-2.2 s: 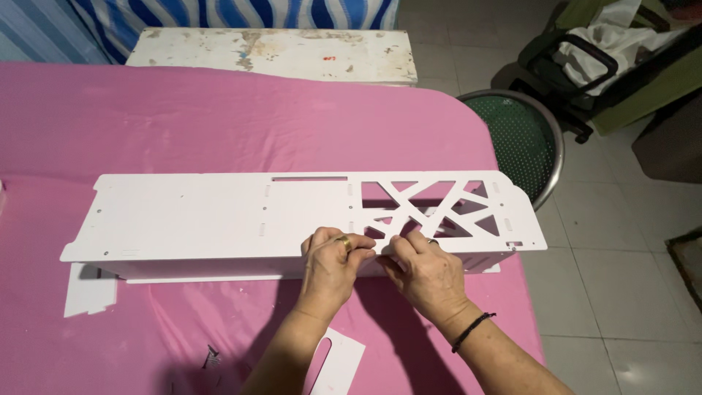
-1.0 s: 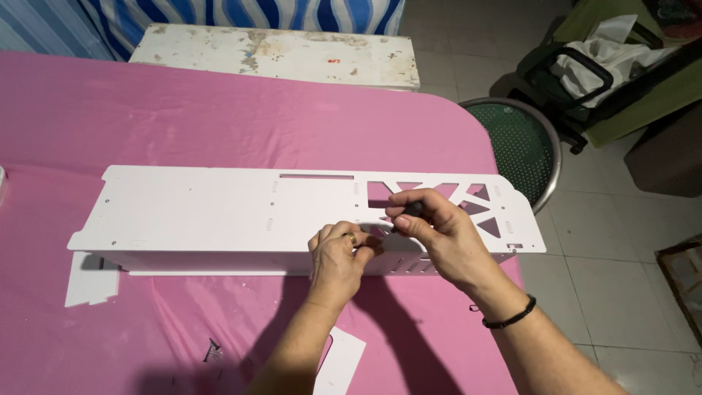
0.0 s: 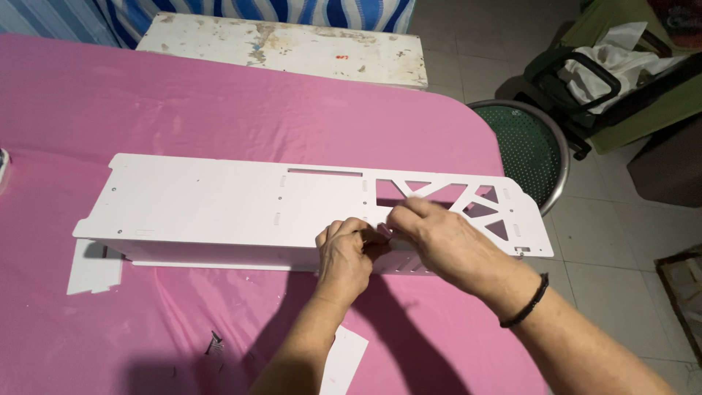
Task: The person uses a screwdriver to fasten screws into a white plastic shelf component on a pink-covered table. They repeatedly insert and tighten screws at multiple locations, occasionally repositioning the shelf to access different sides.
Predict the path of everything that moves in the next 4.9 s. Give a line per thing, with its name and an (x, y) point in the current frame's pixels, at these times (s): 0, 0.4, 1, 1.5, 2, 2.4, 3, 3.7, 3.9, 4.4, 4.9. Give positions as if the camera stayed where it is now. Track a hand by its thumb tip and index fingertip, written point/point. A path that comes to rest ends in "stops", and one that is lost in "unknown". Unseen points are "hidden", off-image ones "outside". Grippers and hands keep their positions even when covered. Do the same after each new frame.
left hand: (377, 248)/(380, 242) (380, 244)/(382, 241) (380, 254)/(386, 241) (383, 250)/(383, 240) (383, 249)/(386, 237) (383, 248)/(384, 236) (390, 246)/(386, 238) (391, 244)/(384, 238) (385, 247)/(382, 238) stops
right hand: (406, 236)/(399, 229) (408, 237)/(395, 227) (402, 233)/(390, 214) (409, 227)/(392, 215) (412, 231)/(393, 214) (409, 235)/(398, 224) (397, 234)/(397, 222) (389, 232)/(386, 221) (396, 229)/(396, 217) (389, 232)/(401, 222) (407, 223)/(406, 211)

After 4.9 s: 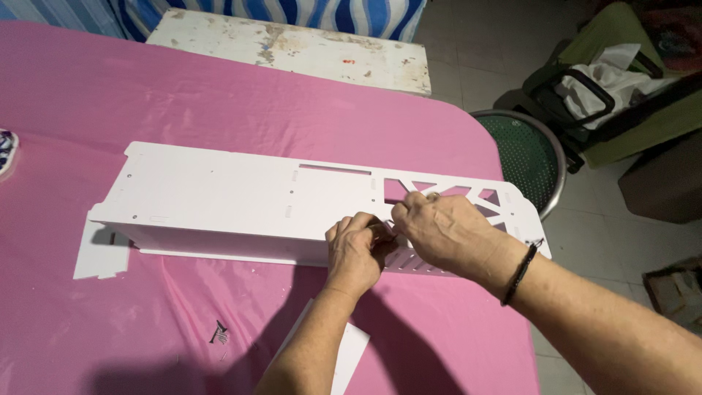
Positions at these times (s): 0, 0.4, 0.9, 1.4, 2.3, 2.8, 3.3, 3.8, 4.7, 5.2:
left hand: (390, 243)/(390, 235) (391, 246)/(388, 238) (383, 248)/(388, 236) (391, 245)/(392, 234) (387, 245)/(387, 231) (381, 243)/(387, 224) (377, 242)/(384, 222) stops
right hand: (415, 220)/(414, 210) (401, 233)/(405, 226) (414, 228)/(406, 217) (418, 226)/(408, 218) (412, 221)/(401, 212) (415, 219)/(403, 210) (420, 222)/(412, 218) (418, 216)/(410, 214) (405, 228)/(413, 213) (411, 223)/(417, 215)

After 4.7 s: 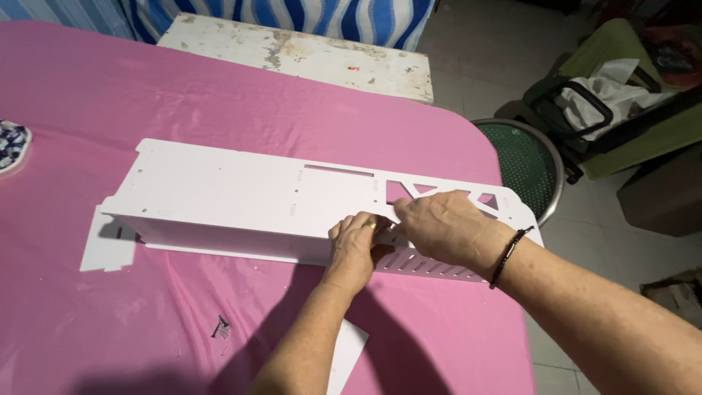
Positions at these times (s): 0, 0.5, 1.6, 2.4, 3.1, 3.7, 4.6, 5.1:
small black screwdriver: (400, 230) hidden hidden (404, 227) (404, 219) (413, 221) (405, 220) (407, 227)
right hand: (405, 230)/(414, 216) (411, 225)/(417, 218) (407, 227)/(413, 218) (418, 224)/(405, 215) (386, 229)/(402, 221) (410, 229)/(413, 225) (396, 229)/(391, 210) (399, 232)/(419, 221)

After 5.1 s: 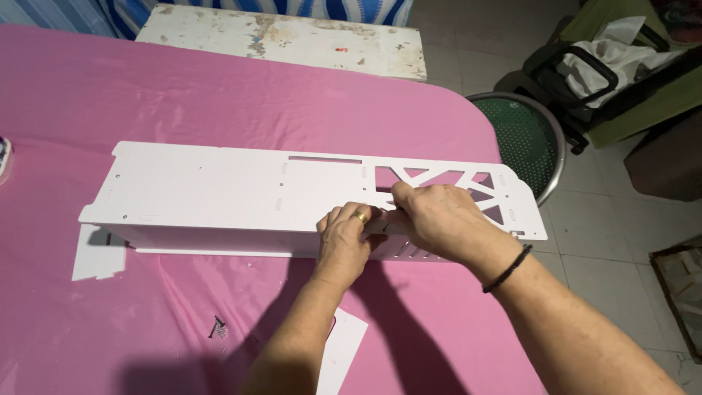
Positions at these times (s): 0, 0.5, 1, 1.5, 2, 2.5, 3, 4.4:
right hand: (387, 219)/(407, 207) (398, 210)/(389, 202) (411, 211)/(395, 200) (407, 207)/(396, 200) (403, 211)/(397, 198) (394, 214)/(399, 196) (385, 220)/(410, 199) (393, 221)/(398, 205)

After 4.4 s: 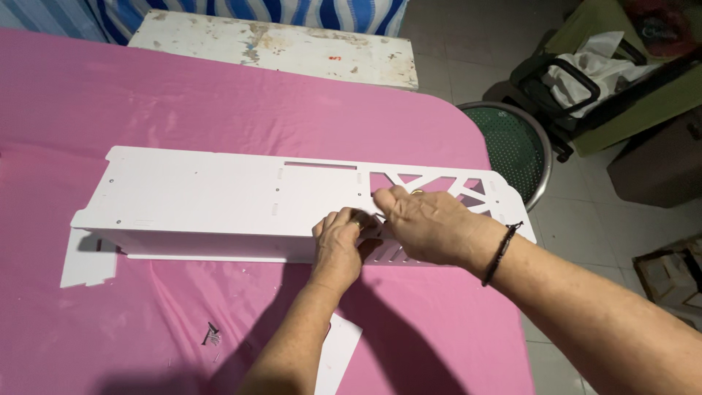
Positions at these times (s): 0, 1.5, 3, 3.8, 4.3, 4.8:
white plastic shelf unit: (308, 210) (315, 208) (321, 216) (306, 210) (310, 218) (315, 202)
small black screwdriver: (383, 222) (456, 219) (553, 221) (562, 194) (540, 161) (510, 154)
left hand: (369, 241)/(373, 226) (371, 244)/(377, 235) (141, 239)/(115, 233) (110, 206)/(85, 212) (116, 186)/(70, 200) (136, 196)/(95, 183)
right hand: (389, 226)/(394, 210) (458, 215)/(464, 242) (555, 231)/(551, 240) (568, 205)/(545, 211) (545, 166)/(526, 180) (513, 158)/(506, 172)

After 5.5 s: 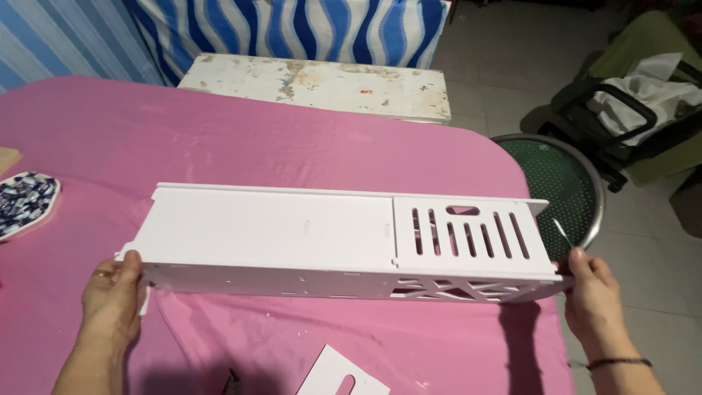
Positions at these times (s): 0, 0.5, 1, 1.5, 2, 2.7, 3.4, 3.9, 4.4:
white plastic shelf unit: (342, 242) (351, 278) (360, 271) (374, 267) stops
small black screwdriver: (570, 245) (565, 217) (550, 216) (484, 203) (380, 238) (377, 232) (379, 238) stops
left hand: (130, 255)/(127, 259) (135, 211)/(115, 228) (181, 209)/(161, 208) (120, 259)/(119, 254) (241, 363)/(235, 361) (267, 381)/(270, 370) (325, 256)/(328, 252) stops
right hand: (580, 250)/(566, 255) (582, 219)/(568, 236) (559, 215)/(559, 228) (485, 210)/(487, 215) (381, 247)/(392, 247) (378, 238)/(383, 246) (383, 238)/(378, 236) (383, 240)/(380, 240) (381, 244)/(379, 243)

